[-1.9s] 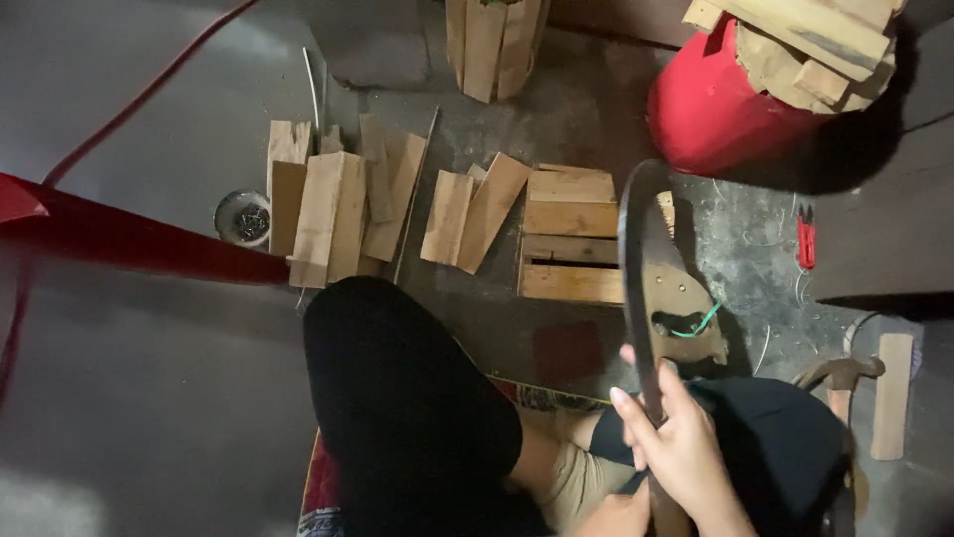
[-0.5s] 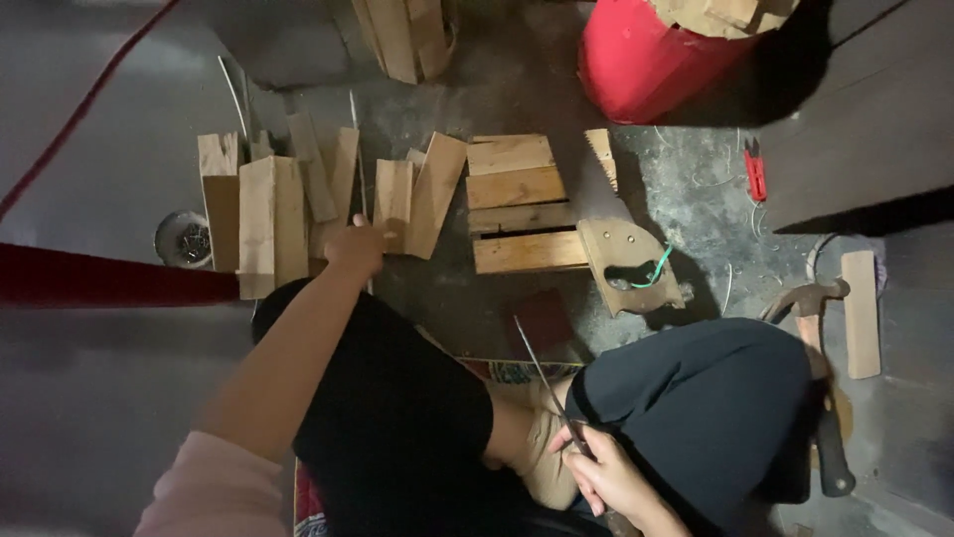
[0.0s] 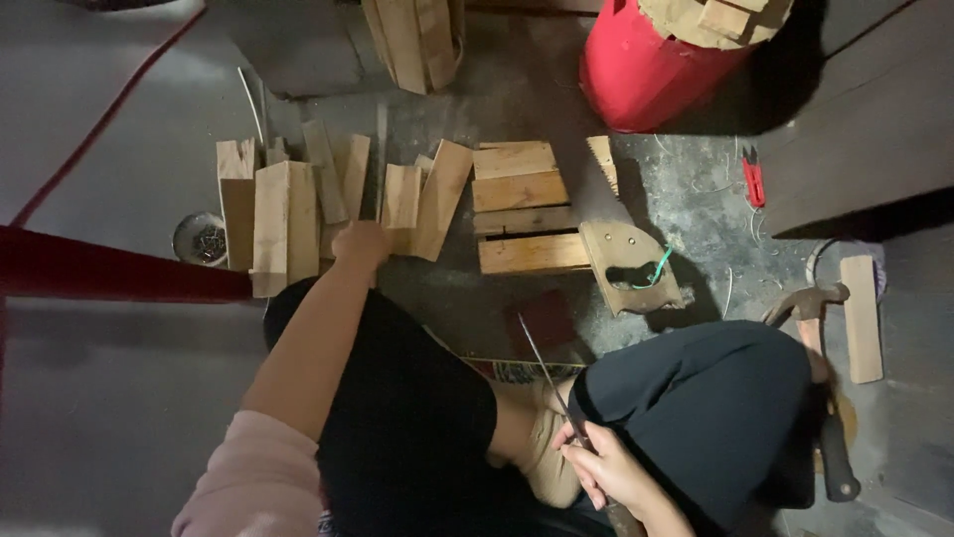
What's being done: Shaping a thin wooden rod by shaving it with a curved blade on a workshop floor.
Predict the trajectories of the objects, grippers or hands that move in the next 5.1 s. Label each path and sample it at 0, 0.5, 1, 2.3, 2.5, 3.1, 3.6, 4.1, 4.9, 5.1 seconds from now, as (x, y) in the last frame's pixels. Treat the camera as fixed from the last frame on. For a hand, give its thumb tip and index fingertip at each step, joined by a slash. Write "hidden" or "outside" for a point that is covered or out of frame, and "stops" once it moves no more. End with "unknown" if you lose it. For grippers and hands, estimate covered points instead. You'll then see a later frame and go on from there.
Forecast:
curved billhook with wooden handle: (559, 397) (564, 389) (546, 384) (551, 365) (551, 365) (551, 365) (551, 365) (551, 365) (523, 351) (588, 321)
thin wooden rod: (379, 201) (363, 185) (317, 307) (413, 229) (407, 214) (424, 208) (465, 238) (481, 251) (474, 257) (466, 262)
hand saw with green string: (604, 216) (604, 216) (604, 216) (606, 218) (667, 226) (824, 199) (774, 197) (753, 204) (731, 215) (731, 215)
left hand: (378, 238)/(370, 246) (346, 225)/(341, 228) (355, 274)/(361, 265) (429, 314)/(453, 311) (432, 315)/(453, 312) (443, 321)/(463, 320) (467, 332)/(490, 330) (482, 341)/(505, 339) (458, 337)/(487, 340) (449, 331)/(479, 332)
right hand: (569, 446)/(556, 447) (565, 438)/(558, 444) (552, 429)/(566, 402) (613, 300)/(626, 295) (664, 332)/(678, 333) (802, 295)/(816, 295) (759, 267)/(780, 272) (736, 284)/(746, 271) (547, 384)/(544, 375) (615, 367)/(592, 357)

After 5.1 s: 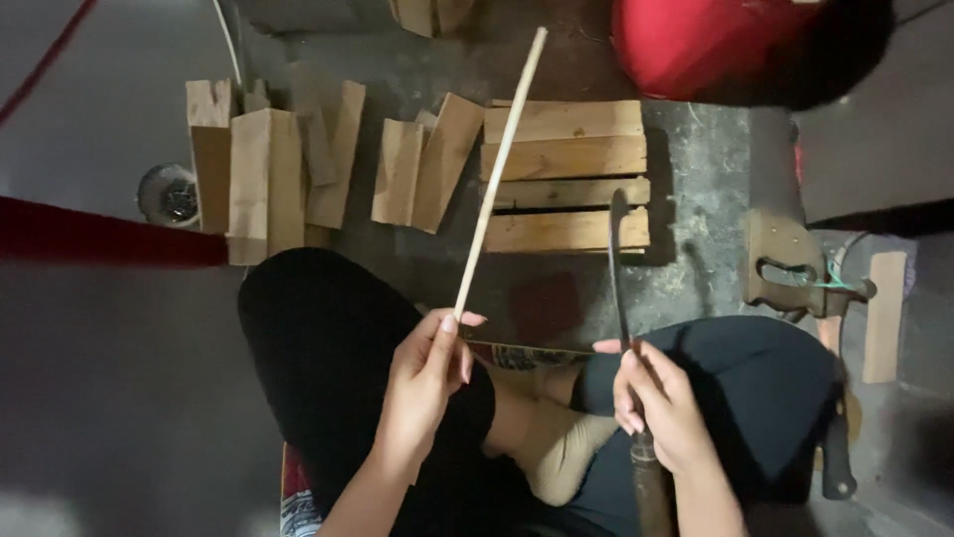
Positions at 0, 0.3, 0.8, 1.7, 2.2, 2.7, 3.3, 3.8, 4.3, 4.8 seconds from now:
curved billhook with wooden handle: (625, 325) (607, 319) (599, 322) (524, 380) (532, 377) (561, 361) (681, 314) (570, 314) (577, 330) (577, 330)
thin wooden rod: (477, 246) (482, 269) (494, 272) (588, 306) (582, 339) (581, 347) (502, 264) (499, 234) (527, 264) (524, 283)
dark red sandpaper square: (544, 306) (544, 306) (544, 306) (544, 306) (544, 306) (544, 306) (544, 306) (544, 306) (545, 307) (623, 295)
left hand: (451, 320)/(483, 320) (473, 324)/(491, 313) (477, 327)/(506, 327) (506, 410)/(523, 397) (514, 413)/(531, 409) (512, 415)/(525, 423) (452, 371)/(460, 356) (451, 353)/(475, 331) (484, 375)/(495, 351) (478, 372)/(491, 349)
right hand: (624, 357)/(598, 344) (588, 341)/(610, 331) (585, 350)/(606, 344) (528, 428)/(555, 388) (537, 429)/(569, 393) (565, 410)/(602, 377) (662, 350)/(661, 364) (558, 331)/(588, 335) (605, 298)/(599, 285) (618, 305)/(643, 286)

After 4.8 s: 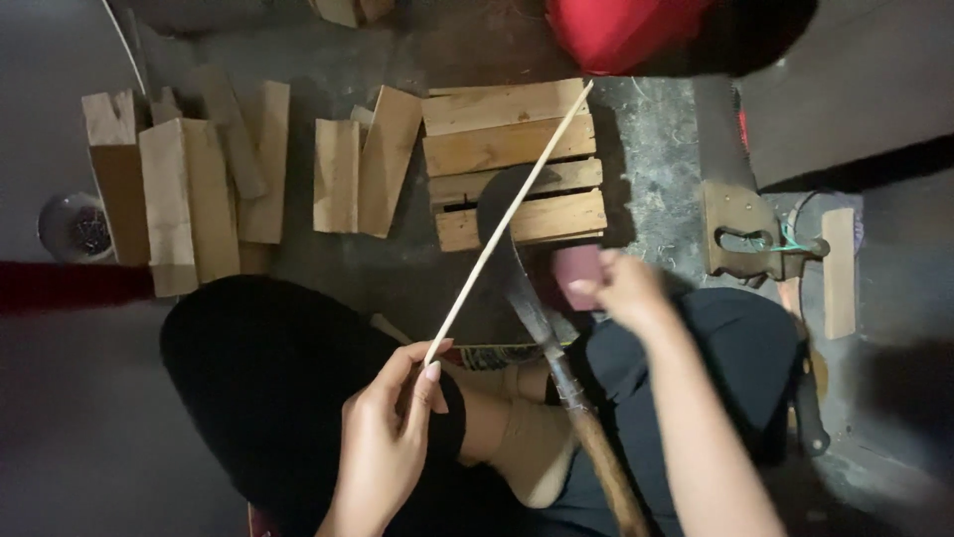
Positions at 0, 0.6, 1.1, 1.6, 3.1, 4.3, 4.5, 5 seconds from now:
curved billhook with wooden handle: (534, 318) (517, 314) (666, 316) (510, 346) (494, 362) (665, 334) (502, 352) (490, 362)
thin wooden rod: (474, 274) (483, 270) (470, 299) (498, 369) (454, 374) (452, 368) (463, 358) (458, 377)
dark red sandpaper square: (578, 276) (618, 261) stops
left hand: (433, 372)/(446, 346) (439, 362)/(463, 344) (431, 376)/(454, 351) (434, 429)/(452, 422) (428, 402)/(443, 377) (431, 395)/(440, 380) (442, 392)/(450, 371) (443, 392)/(452, 377)
right hand: (576, 286)/(598, 264) (512, 342)/(534, 300) (654, 390)/(629, 363) (526, 393)/(530, 322) (512, 422)/(539, 352) (654, 380)/(654, 333) (532, 429)/(548, 360) (517, 417)/(537, 352)

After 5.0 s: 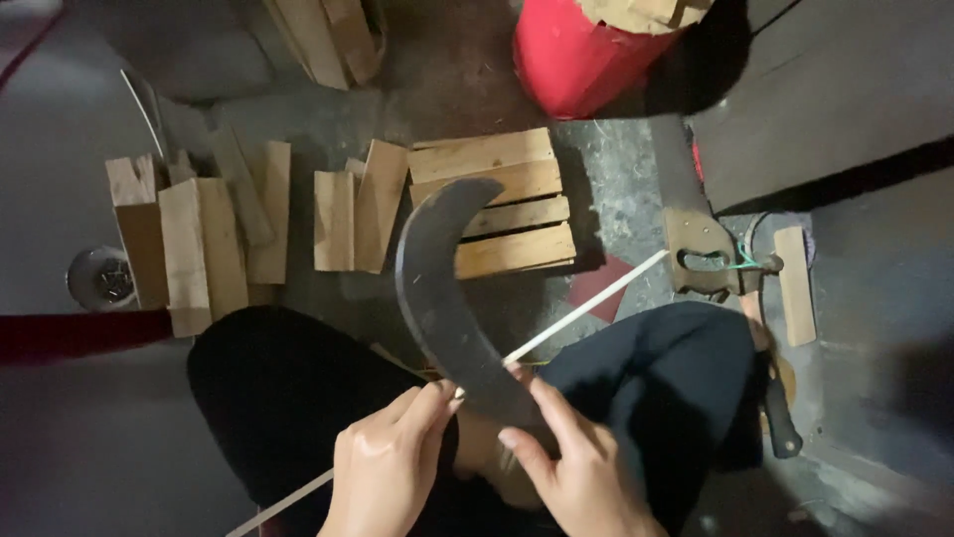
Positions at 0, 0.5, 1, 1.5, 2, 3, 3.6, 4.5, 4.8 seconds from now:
curved billhook with wooden handle: (484, 379) (566, 339) (684, 285) (641, 288) (530, 344) (640, 287) (663, 277) (518, 344) (488, 353)
thin wooden rod: (456, 395) (431, 391) (435, 392) (427, 404) (426, 404) (385, 388) (398, 385) (444, 374) (437, 385)
left hand: (442, 410)/(450, 395) (430, 396)/(431, 381) (437, 394)/(435, 385) (425, 410)/(429, 396) (424, 415)/(428, 400) (397, 387)/(401, 371) (410, 387)/(416, 377) (469, 370)/(478, 348) (461, 382)/(470, 364)
right hand: (513, 431)/(529, 368) (572, 396)/(590, 341) (668, 339)/(671, 309) (632, 346)/(646, 317) (549, 397)/(563, 346) (628, 352)/(635, 318) (647, 327)/(636, 287) (523, 383)/(535, 316) (500, 404)/(521, 325)

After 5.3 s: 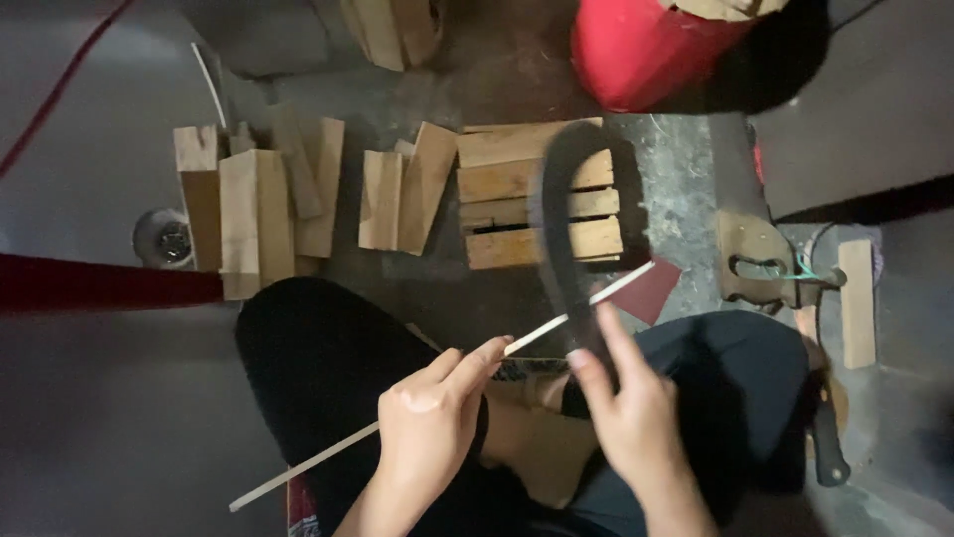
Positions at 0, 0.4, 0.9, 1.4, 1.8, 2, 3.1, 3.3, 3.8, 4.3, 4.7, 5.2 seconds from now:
curved billhook with wooden handle: (575, 313) (587, 319) (501, 361) (673, 284) (504, 365) (492, 368) (492, 372) (490, 372) (594, 329) (474, 376) (677, 276) (477, 376)
thin wooden rod: (447, 385) (444, 365) (461, 386) (441, 394) (451, 392) (451, 395) (480, 394) (480, 396) (449, 392) (460, 397) (455, 401) (463, 395)
left hand: (483, 367)/(500, 339) (462, 360)/(480, 329) (476, 393)/(504, 349) (460, 381)/(476, 352) (475, 400)/(496, 366) (474, 401)/(493, 381) (489, 402)/(503, 414) (490, 404)/(493, 428) (473, 384)/(487, 366) (470, 411)/(487, 409) (467, 397)/(487, 385) (473, 409)/(484, 411)
right hand: (582, 362)/(607, 308) (590, 378)/(612, 326) (514, 415)/(540, 348) (658, 329)/(684, 297) (527, 430)/(550, 358) (516, 430)/(538, 362) (520, 423)/(545, 357) (524, 423)/(550, 357) (611, 398)/(635, 340) (510, 432)/(529, 362) (664, 319)/(692, 291) (512, 438)/(534, 365)

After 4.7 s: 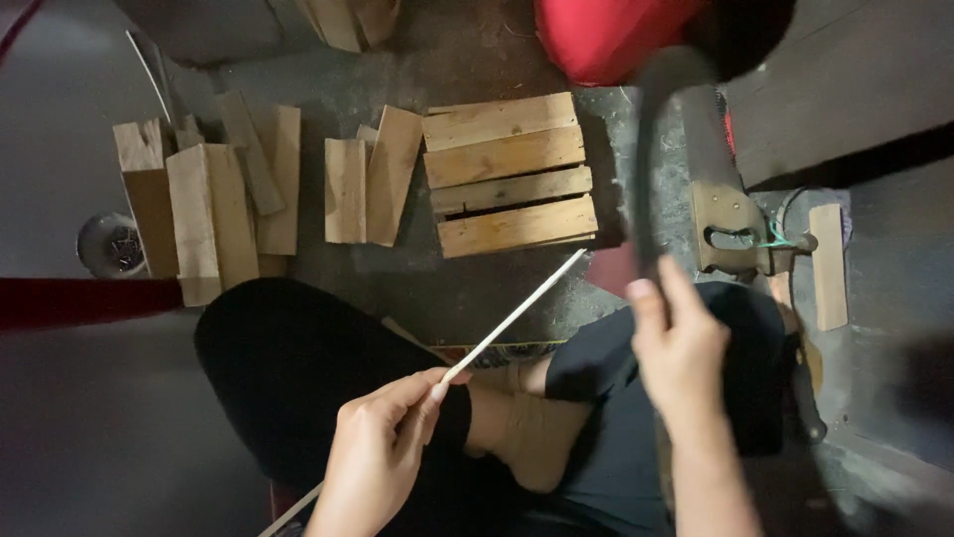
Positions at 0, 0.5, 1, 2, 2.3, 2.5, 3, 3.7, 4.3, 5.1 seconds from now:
curved billhook with wooden handle: (645, 254) (447, 373) (517, 292) (541, 283) (545, 288) (546, 292) (545, 297) (552, 304) (662, 333) (454, 376)
thin wooden rod: (426, 400) (435, 393) (397, 425) (314, 347) (304, 345) (318, 337) (460, 308) (475, 293) (362, 250) (562, 273)
left hand: (439, 395)/(460, 380) (446, 406)/(458, 408) (442, 397)/(466, 387) (291, 353)/(302, 335) (294, 350)/(305, 333) (304, 344)/(318, 327) (424, 348)/(425, 308) (401, 354)/(404, 341) (323, 356)/(323, 325) (457, 400)/(471, 399)
right hand: (635, 299)/(662, 268) (488, 433)/(505, 356) (552, 357)/(576, 300) (537, 307)/(555, 258) (538, 305)/(585, 265) (542, 307)/(585, 265) (618, 300)/(590, 302) (542, 320)/(579, 274) (629, 355)/(622, 307) (502, 431)/(513, 368)

